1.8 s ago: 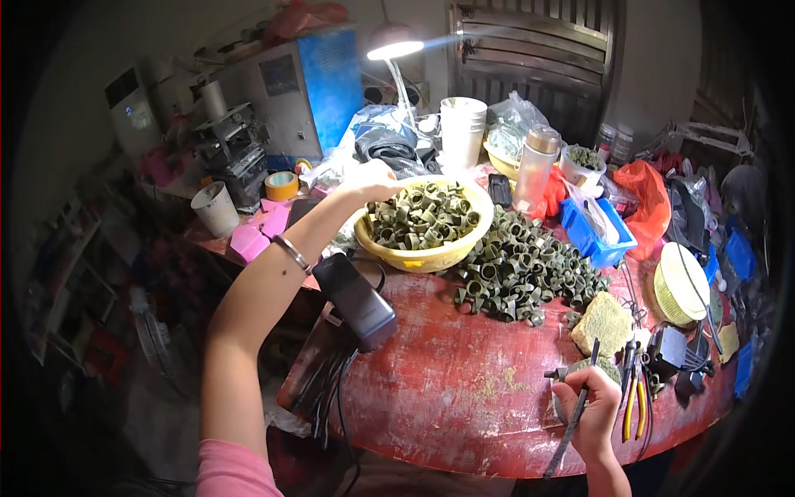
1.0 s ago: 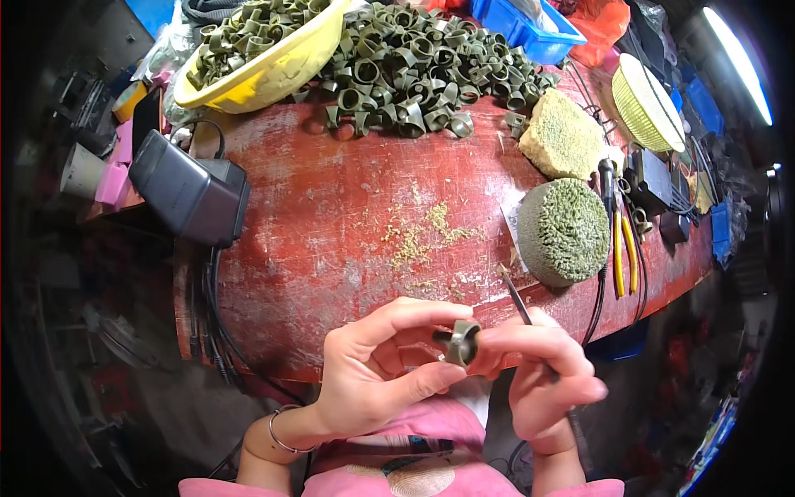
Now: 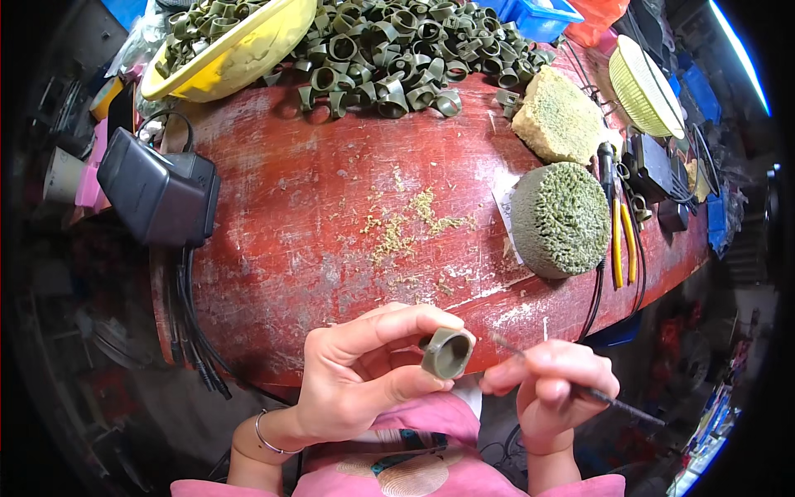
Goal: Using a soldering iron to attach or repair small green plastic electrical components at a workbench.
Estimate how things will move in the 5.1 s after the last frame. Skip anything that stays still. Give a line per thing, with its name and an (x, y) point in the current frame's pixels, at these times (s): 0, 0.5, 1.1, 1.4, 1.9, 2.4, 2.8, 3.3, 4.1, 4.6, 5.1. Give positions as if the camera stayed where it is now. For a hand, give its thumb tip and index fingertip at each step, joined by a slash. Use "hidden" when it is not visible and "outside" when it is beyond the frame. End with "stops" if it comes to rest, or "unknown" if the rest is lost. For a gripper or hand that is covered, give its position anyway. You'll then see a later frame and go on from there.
flat black metal scraping blade: (578, 385) (574, 388) (576, 392) (577, 398) (586, 406) (584, 406) (595, 346) (597, 371) (578, 399) (540, 371) (540, 374)
green plastic ring piece: (448, 353) (452, 356) (464, 359) (470, 362) (481, 366) (476, 362) (491, 395) (474, 360) (477, 377) (466, 365) (473, 376)
left hand: (454, 381)/(456, 331) (448, 379)/(458, 322) (460, 380)/(473, 329) (475, 386)/(476, 335) (488, 392)/(480, 335) (474, 384)/(476, 335) (483, 413)/(493, 365) (473, 390)/(486, 340) (481, 414)/(485, 352) (460, 379)/(462, 330) (463, 381)/(470, 339)
right hand: (551, 399)/(526, 361) (546, 403)/(530, 361) (510, 419)/(523, 376) (518, 415)/(534, 377) (535, 414)/(540, 378) (567, 418)/(554, 372) (512, 346)/(506, 333) (589, 379)/(530, 366) (535, 413)/(557, 381) (469, 385)/(509, 343) (482, 384)/(513, 348)

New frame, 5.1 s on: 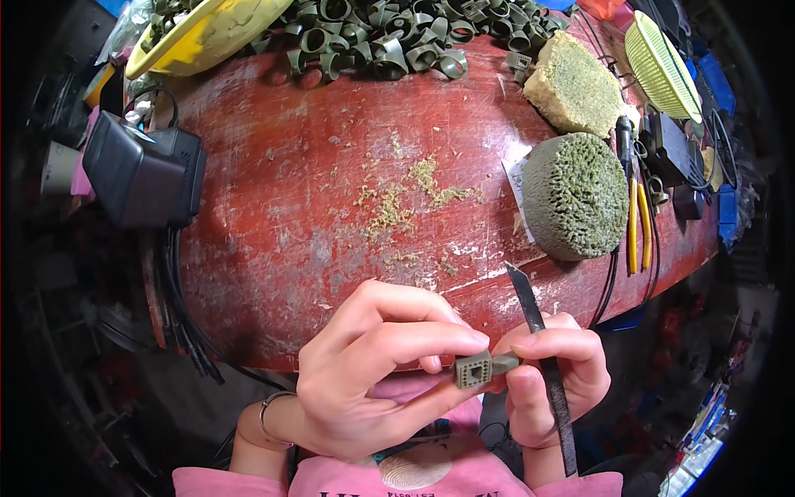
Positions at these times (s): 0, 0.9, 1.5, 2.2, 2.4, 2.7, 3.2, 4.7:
flat black metal scraping blade: (549, 370) (624, 140) (525, 342) (589, 414) (596, 417) (568, 459) (602, 407) (549, 381)
green plastic ring piece: (475, 369) (400, 271) (353, 269) (352, 339) (368, 343) (392, 335) (383, 314) (398, 350)
green plastic ring piece: (518, 66) (518, 66) (454, 281) (457, 365) (468, 369) (479, 367) (479, 359) (468, 362)
left hand: (463, 374)/(473, 330) (414, 312)/(415, 270) (431, 313)/(438, 224) (458, 404)/(468, 322) (467, 411)/(481, 329) (470, 397)/(492, 333) (485, 403)/(492, 328) (473, 384)/(485, 322)
right hand: (485, 377)/(521, 340) (580, 95)/(576, 88) (469, 310)/(475, 280) (507, 409)/(523, 378) (509, 403)/(528, 378) (485, 437)/(494, 414) (564, 418)/(546, 376) (479, 380)/(510, 344)

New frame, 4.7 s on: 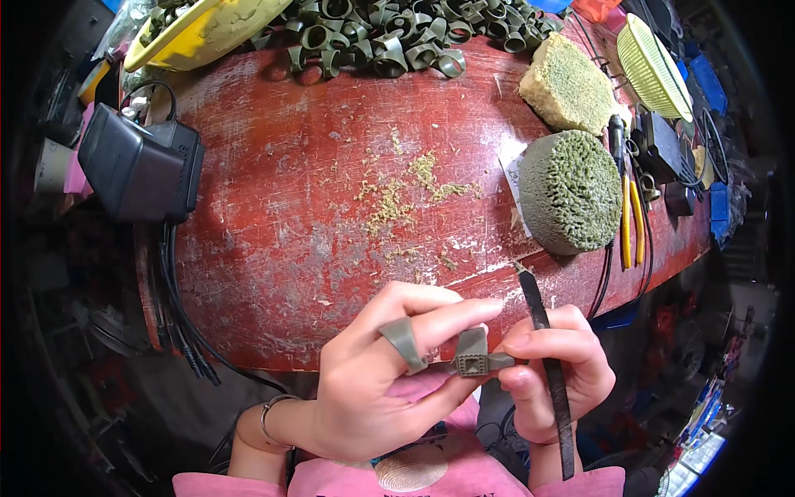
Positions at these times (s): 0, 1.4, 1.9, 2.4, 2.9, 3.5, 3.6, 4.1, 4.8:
flat black metal scraping blade: (554, 370) (507, 134) (446, 118) (511, 354) (595, 400) (590, 393) (588, 393) (581, 399) (600, 416)
green plastic ring piece: (402, 344) (309, 299) (324, 272) (340, 284) (370, 294) (344, 339) (356, 332) (378, 310) (387, 307)
green plastic ring piece: (473, 354) (386, 323) (346, 303) (358, 320) (389, 341) (390, 371) (402, 366) (408, 363) (404, 350)
green plastic ring piece: (421, 56) (421, 56) (431, 60) (415, 302) (457, 326) (462, 364) (467, 362) (470, 363) (473, 345)
left hand: (477, 377)/(490, 314) (411, 353)/(397, 290) (391, 302)/(396, 257) (438, 337)/(421, 259) (457, 358)/(428, 327) (470, 395)/(429, 379) (471, 390)/(428, 372) (468, 384)/(446, 334) (487, 371)/(468, 312)
right hand: (484, 373)/(515, 334) (460, 83)/(461, 56) (459, 90)/(451, 73) (452, 318)/(452, 302) (563, 410)/(536, 350) (534, 409)/(520, 374) (521, 410)/(518, 374) (501, 400)/(518, 370) (539, 432)/(537, 386)

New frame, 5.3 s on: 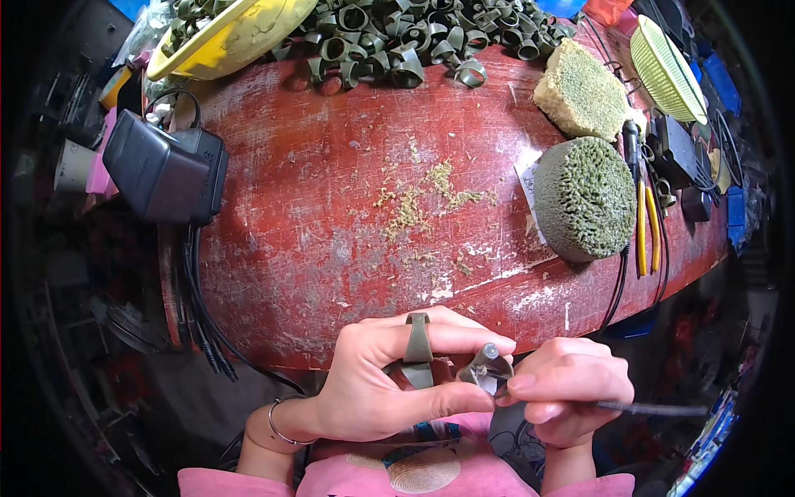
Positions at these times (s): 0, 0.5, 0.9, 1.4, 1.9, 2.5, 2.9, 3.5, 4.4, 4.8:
flat black metal scraping blade: (606, 405) (539, 381) (548, 377) (579, 415) (571, 440) (562, 453) (578, 447) (577, 453) (574, 445) (577, 446)
green plastic ring piece: (417, 340) (412, 346) (393, 359) (375, 366) (379, 370) (386, 393) (395, 388) (395, 391) (406, 389) (401, 387)
green plastic ring piece: (416, 373) (421, 375) (408, 382) (400, 390) (408, 394) (418, 408) (423, 406) (427, 410) (433, 407) (432, 405)
green plastic ring piece: (489, 372) (477, 355) (480, 368) (464, 370) (475, 377) (484, 385) (487, 386) stops
left hand: (496, 408)/(495, 348) (483, 378)/(490, 320) (483, 392)/(480, 340) (478, 395)/(468, 353) (468, 391)/(460, 359) (466, 393)/(463, 373) (479, 396)/(473, 372) (477, 397)/(475, 373) (495, 398)/(497, 365) (481, 393)/(479, 368)
right hand: (502, 415)/(516, 384) (485, 369)/(510, 333) (487, 389)/(509, 355) (553, 426)/(530, 387) (514, 425)/(538, 407) (528, 433)/(540, 411) (544, 428)/(543, 406) (559, 446)/(549, 411) (552, 445)/(550, 409) (566, 446)/(551, 412)

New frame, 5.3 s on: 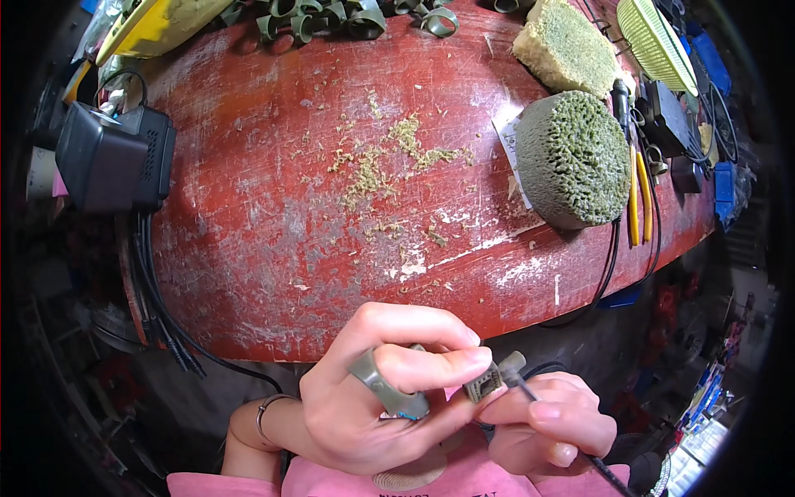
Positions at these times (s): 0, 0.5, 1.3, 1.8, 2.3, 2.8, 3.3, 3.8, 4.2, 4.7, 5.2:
flat black metal scraping blade: (578, 447) (620, 413) (482, 219) (606, 437) (607, 405) (602, 418) (611, 414) (581, 446) (611, 429) (621, 421) (563, 365)
green plastic ring piece: (383, 385) (364, 347) (308, 240) (333, 282) (344, 306) (340, 316) (365, 309) (384, 298) (353, 278) (372, 326) (355, 343)
green plastic ring piece: (414, 406) (390, 379) (368, 357) (353, 341) (355, 375) (359, 368) (373, 359) (381, 352) (374, 352) (380, 388) (376, 381)
green plastic ring piece: (486, 381) (461, 361) (331, 259) (379, 314) (389, 347) (402, 346) (416, 334) (421, 331) (384, 326) (403, 363) (388, 348)
green plastic ring piece: (439, 22) (439, 22) (399, 196) (431, 326) (440, 367) (448, 365) (469, 349) (483, 348) (462, 325) (473, 368) (469, 347)
left hand: (470, 388)/(469, 359) (475, 378)/(468, 325) (356, 249)/(381, 202) (427, 350)/(444, 265) (429, 397)/(456, 295) (446, 400)/(459, 310) (465, 373)/(477, 300) (474, 360)/(478, 312) (467, 353)/(460, 268) (472, 398)/(484, 332) (460, 367)/(466, 302)
right hand: (553, 443)/(544, 407) (581, 390)/(571, 353) (470, 194)/(413, 143) (549, 440)/(547, 377) (519, 401)/(526, 359) (518, 419)/(525, 376) (552, 433)/(555, 371) (510, 460)/(509, 397) (528, 456)/(536, 384) (543, 464)/(533, 395) (477, 371)/(500, 326)

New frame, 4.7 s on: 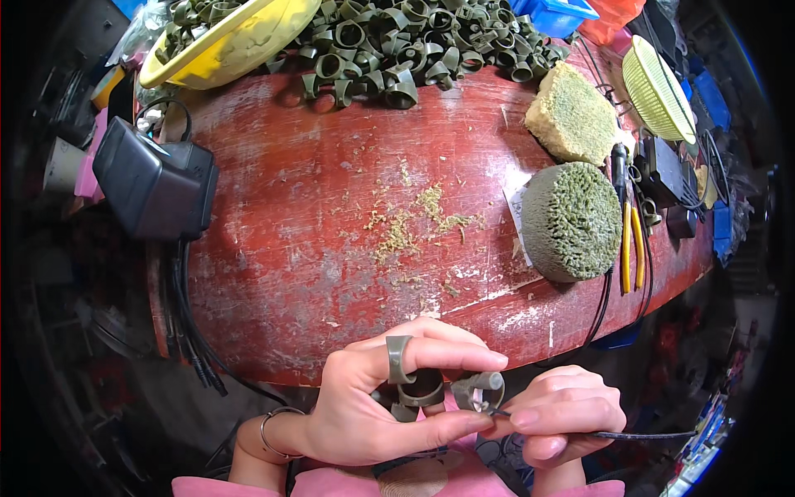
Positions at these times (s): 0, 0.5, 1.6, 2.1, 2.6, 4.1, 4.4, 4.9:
flat black metal scraping blade: (594, 434) (550, 394) (568, 440) (576, 446) (565, 448) (559, 447) (555, 440) (575, 445)
green plastic ring piece: (399, 359) (384, 372) (375, 374) (381, 380) (378, 388) (390, 400) stops
green plastic ring piece: (422, 389) (411, 377) (407, 346) (415, 350) (409, 358) (417, 370) stops
left hand: (476, 418)/(488, 366) (466, 394)/(475, 343) (470, 395)/(467, 357) (474, 399)/(474, 366) (466, 401)/(465, 372) (478, 406)/(474, 382) (477, 401)/(474, 379) (474, 408)/(480, 378)
right hand: (532, 465)/(524, 414) (481, 398)/(500, 362) (524, 436)/(536, 407) (532, 437)/(541, 409) (528, 439)/(534, 404) (529, 438)/(529, 404) (523, 422)/(526, 396) (546, 434)/(546, 412)

